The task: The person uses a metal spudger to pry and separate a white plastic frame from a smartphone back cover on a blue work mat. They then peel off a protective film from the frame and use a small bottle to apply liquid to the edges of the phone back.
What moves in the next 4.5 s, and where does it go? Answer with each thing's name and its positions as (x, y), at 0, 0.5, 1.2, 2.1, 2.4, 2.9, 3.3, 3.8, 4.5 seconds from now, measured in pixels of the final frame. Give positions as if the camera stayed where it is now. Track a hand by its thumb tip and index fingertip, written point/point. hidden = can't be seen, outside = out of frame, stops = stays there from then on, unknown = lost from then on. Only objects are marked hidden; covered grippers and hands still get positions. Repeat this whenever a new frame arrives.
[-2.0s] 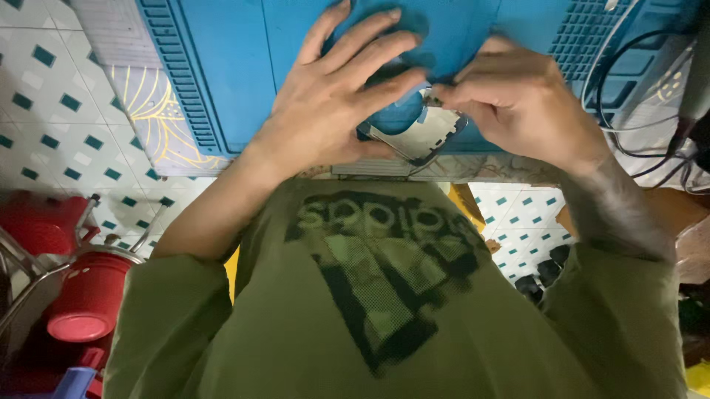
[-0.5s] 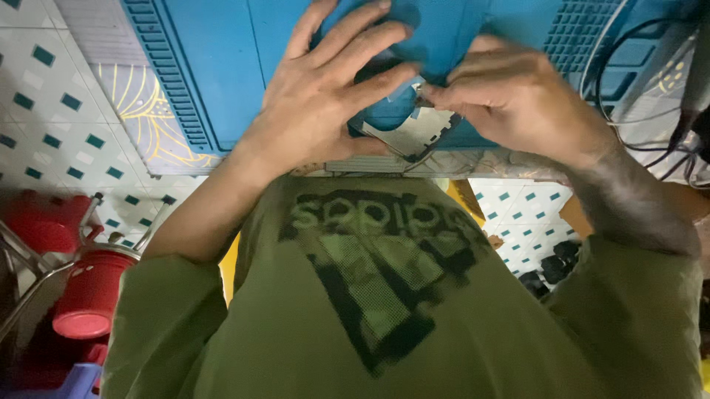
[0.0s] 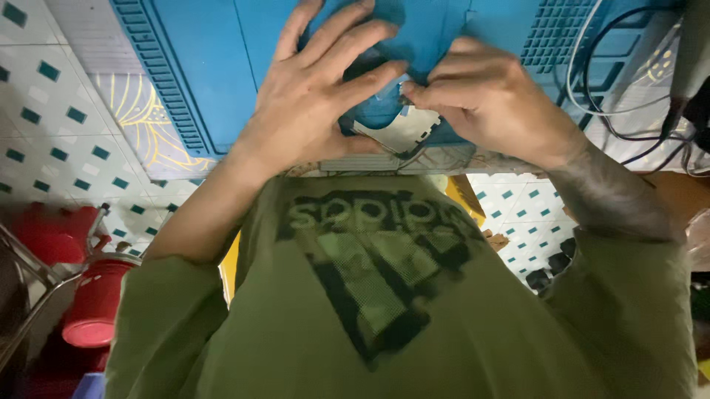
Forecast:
small metal razor blade: (406, 91) (410, 92) (397, 115) (424, 89) (422, 95) (419, 97) (419, 98) stops
left hand: (403, 141)/(402, 64) (387, 152)/(405, 68) (399, 150)/(403, 63) (389, 143)/(403, 61) (392, 144)/(403, 59) (396, 141)/(402, 56) (393, 140)/(402, 58) (394, 143)/(403, 57) (387, 146)/(402, 62)
right hand: (413, 98)/(411, 99) (429, 95)/(414, 86) (406, 125)/(401, 120) (438, 86)/(433, 83) (435, 101)/(434, 94) (425, 103)/(428, 105) (423, 103)/(426, 111) (423, 115)/(425, 102) (421, 116)/(419, 95)

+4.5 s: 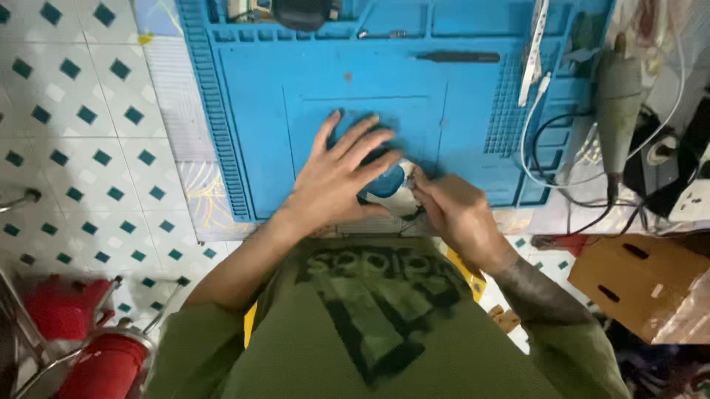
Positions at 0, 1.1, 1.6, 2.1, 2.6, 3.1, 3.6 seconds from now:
small metal razor blade: (410, 182) (410, 184) (409, 182) (441, 169) (474, 155) (479, 161) (477, 163)
left hand: (390, 214)/(399, 155) (401, 213)/(396, 153) (391, 211)/(398, 153) (402, 227)/(399, 152) (408, 215)/(426, 180) (388, 242)/(414, 238) (393, 262)/(400, 245)
right hand: (415, 191)/(413, 177) (415, 190)/(412, 185) (415, 186)/(411, 176) (419, 186)/(420, 194) (478, 154)/(482, 145) (486, 160)/(488, 150) (488, 160)/(487, 154)

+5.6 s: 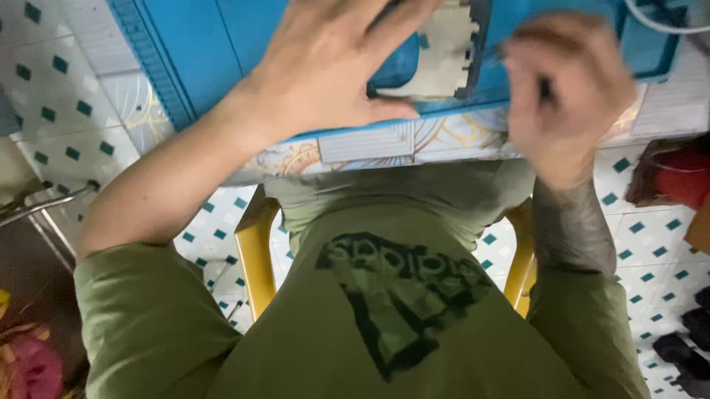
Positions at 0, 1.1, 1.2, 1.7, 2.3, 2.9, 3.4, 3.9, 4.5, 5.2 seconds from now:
blue phone back cover with white frame: (399, 47) (392, 47) (394, 47) (381, 24) outside (363, 4) (367, 5) stops
small metal razor blade: (495, 52) (466, 55) (465, 54) outside outside stops
left hand: (415, 108)/outside (407, 105)/outside (409, 107)/outside (404, 85)/outside (383, 61)/outside (393, 66)/outside (398, 62)/outside (400, 62)/outside (399, 65)/outside (402, 58)/outside
right hand: (513, 48)/(512, 46) (459, 42)/(446, 40) (448, 44)/(443, 39) outside outside (454, 0)/outside outside outside outside outside

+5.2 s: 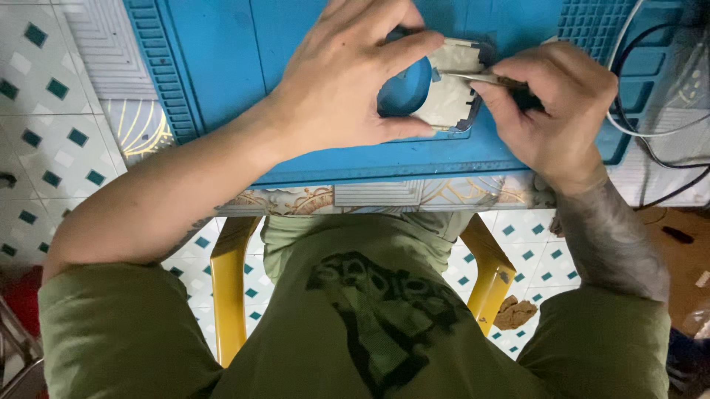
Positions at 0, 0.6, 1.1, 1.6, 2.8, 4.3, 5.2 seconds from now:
blue phone back cover with white frame: (406, 85) (416, 82) (414, 84) (414, 84) (403, 76) (381, 105) (381, 107)
silver metal tweezers: (488, 79) (538, 61) (522, 101) (496, 92) (485, 81) (495, 85) (498, 85)
left hand: (427, 134)/(430, 46) (459, 98)/(452, 75) outside unknown
right hand: (471, 83)/(492, 76) (532, 72)/(546, 62) (510, 117)/(519, 97) (488, 97)/(500, 86) (476, 81)/(495, 69) (442, 99)/(440, 94) (433, 96)/(432, 94)

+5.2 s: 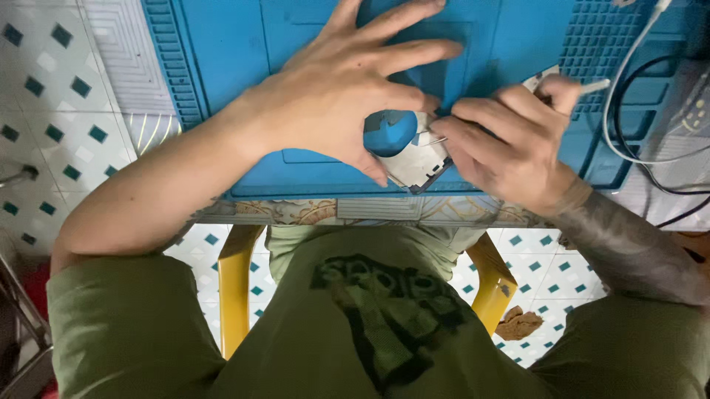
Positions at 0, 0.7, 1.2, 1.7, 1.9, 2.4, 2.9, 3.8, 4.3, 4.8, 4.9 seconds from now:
blue phone back cover with white frame: (388, 131) (388, 130) (390, 127) (389, 131) (389, 129) (390, 132) (391, 130) (399, 144) (409, 163) (434, 155) (424, 146)
small metal razor blade: (541, 79) (541, 79) hidden hidden hidden hidden hidden (538, 90) (504, 113) (454, 113) (455, 105)
silver metal tweezers: (499, 115) (506, 121) (501, 104) (504, 106) (499, 103) (501, 109) (590, 44) (634, 31) stops
left hand: (385, 178)/(426, 99) (379, 187)/(427, 107) (383, 188)/(422, 111) (380, 185)/(421, 110) (385, 187)/(419, 111) (379, 185)/(420, 109) (377, 186)/(426, 107) (382, 89)/(389, 83) (409, 100)/(422, 111) (385, 120)/(443, 61) (384, 171)/(438, 51)
right hand: (436, 126)/(436, 122) (437, 125)/(441, 128) (441, 130)/(438, 124) (438, 132)/(439, 124) (439, 132)/(434, 126) (431, 130)/(434, 124) (517, 58)/(523, 48) (527, 95)/(559, 90) (508, 118)/(511, 104) (464, 127)/(462, 113) (465, 118)/(464, 108)

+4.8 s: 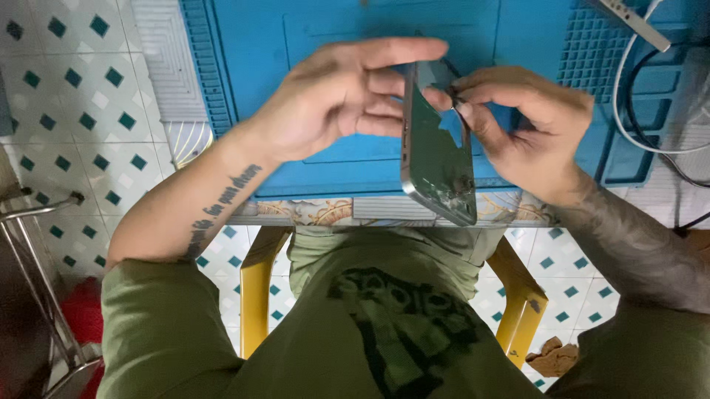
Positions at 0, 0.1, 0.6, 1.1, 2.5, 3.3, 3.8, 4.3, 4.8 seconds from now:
blue phone back cover with white frame: (437, 135) (427, 127) (429, 78) (416, 103) (411, 111) (416, 108) (418, 104) stops
small metal razor blade: (455, 96) (455, 89) (455, 82) (453, 91) (431, 113) (435, 115) (441, 100) (443, 106) (441, 109)
left hand: (389, 103)/(441, 47) (391, 155)/(433, 34) (417, 127)/(424, 28) (355, 129)/(432, 62) (427, 125)/(416, 107) (431, 129)/(415, 117) (428, 126)/(415, 119) (430, 125)/(420, 114) (431, 124)/(412, 120)
right hand: (464, 108)/(462, 97) (465, 100)/(464, 92) (467, 89)/(460, 86) (444, 104)/(450, 97) (435, 129)/(442, 98) (437, 122)/(437, 100) (436, 112)/(436, 108) (443, 116)/(443, 112) (442, 123)/(447, 110)

